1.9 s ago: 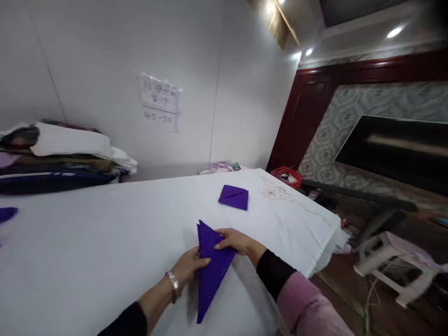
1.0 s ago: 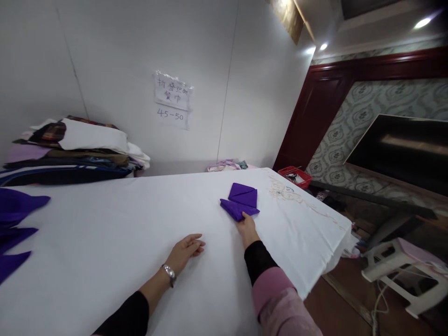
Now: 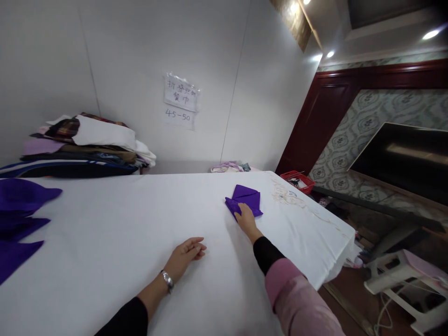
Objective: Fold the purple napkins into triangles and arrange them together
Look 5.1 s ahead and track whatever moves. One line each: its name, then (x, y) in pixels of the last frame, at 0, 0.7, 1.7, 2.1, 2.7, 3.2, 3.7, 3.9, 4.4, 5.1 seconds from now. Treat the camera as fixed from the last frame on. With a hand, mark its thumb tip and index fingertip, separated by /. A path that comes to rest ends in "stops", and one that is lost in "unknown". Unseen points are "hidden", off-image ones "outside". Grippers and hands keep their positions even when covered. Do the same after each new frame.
purple triangle-folded napkin: (240, 209) (245, 210) (245, 210) (243, 206) (243, 211) (245, 210) (248, 206) stops
left hand: (204, 245)/(204, 241) (206, 252)/(208, 247) (207, 250)/(208, 246) (206, 250)/(208, 246) (207, 249)/(207, 246) (226, 238)/(228, 234) (242, 222)/(244, 214) stops
right hand: (237, 213)/(237, 204) (236, 213)/(232, 203) (221, 212)/(226, 204) (233, 213)/(237, 204) (261, 218)/(258, 210) (261, 217)/(258, 211) (261, 215)/(259, 212) (260, 213)/(260, 213) (259, 210)/(260, 214) (267, 208)/(266, 211)

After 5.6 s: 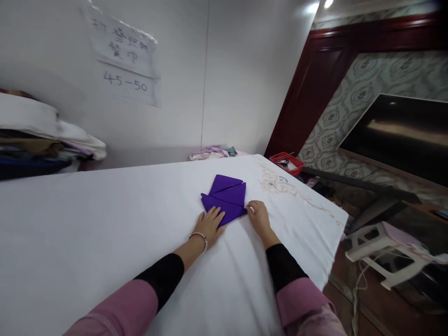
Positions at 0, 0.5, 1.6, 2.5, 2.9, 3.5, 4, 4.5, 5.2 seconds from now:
purple triangle-folded napkin: (224, 210) (217, 211) (217, 216) (212, 241) stops
left hand: (223, 226)/(225, 213) (194, 252)/(199, 237) (147, 321)/(160, 296) unknown
right hand: (247, 207)/(243, 208) (222, 211)/(219, 204) (222, 230)/(221, 217) unknown

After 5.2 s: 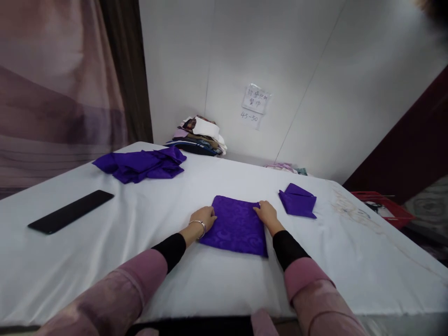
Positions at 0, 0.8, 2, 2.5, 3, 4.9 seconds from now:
purple patterned napkin: (237, 226) (221, 242) (213, 187) (209, 225) (240, 157) (218, 226)
left hand: (216, 217)/(215, 217) (191, 211)/(203, 224) unknown
right hand: (254, 207)/(257, 206) (202, 308)/(195, 301) (291, 165)/(293, 169) (297, 222)/(298, 221) (312, 146)/(317, 141) (273, 248)/(269, 245)

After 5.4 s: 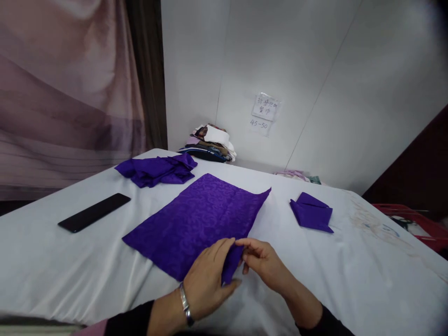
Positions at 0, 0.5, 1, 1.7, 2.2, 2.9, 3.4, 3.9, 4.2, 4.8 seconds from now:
purple patterned napkin: (199, 224) (194, 234) (199, 230) (245, 185) (228, 239) (229, 228) stops
left hand: (232, 287)/(236, 245) (185, 300)/(213, 291) (168, 217)/(173, 214) (172, 176)/(176, 173) (155, 244)/(162, 242) (195, 197)/(193, 200) (190, 195)/(189, 194) (222, 241)/(222, 224) (223, 239)/(222, 224) (197, 223)/(195, 211)
right hand: (241, 257)/(234, 245) (259, 225)/(250, 221) (283, 223)/(285, 226) (350, 208)/(351, 206) (319, 264)/(313, 259) (279, 213)/(279, 215) (278, 213)/(277, 213) (217, 249)/(220, 227) (262, 246)/(265, 230) (264, 224)/(269, 214)

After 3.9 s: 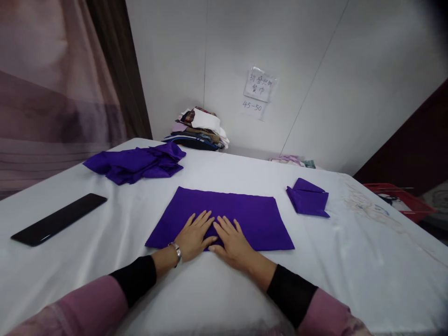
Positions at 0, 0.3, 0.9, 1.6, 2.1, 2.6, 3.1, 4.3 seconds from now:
left hand: (217, 237)/(217, 219) (217, 235)/(216, 218) (188, 220)/(186, 206) (185, 224)/(185, 214) (186, 224)/(183, 210) (182, 202)/(179, 196) (181, 194)/(180, 194) (204, 242)/(206, 221)
right hand: (212, 248)/(214, 223) (259, 238)/(262, 221) (261, 215)/(266, 204) (274, 199)/(275, 201) (220, 233)/(222, 215) (276, 231)/(276, 221) (248, 234)/(245, 219) (279, 255)/(280, 234)

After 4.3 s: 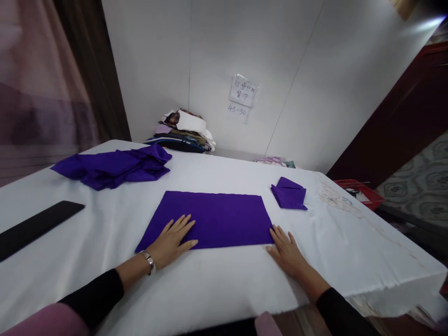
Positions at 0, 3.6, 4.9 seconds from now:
left hand: (197, 241)/(197, 222) (190, 195)/(187, 188) (205, 223)/(199, 210)
right hand: (267, 246)/(267, 228) (255, 202)/(260, 196) (213, 238)/(214, 218)

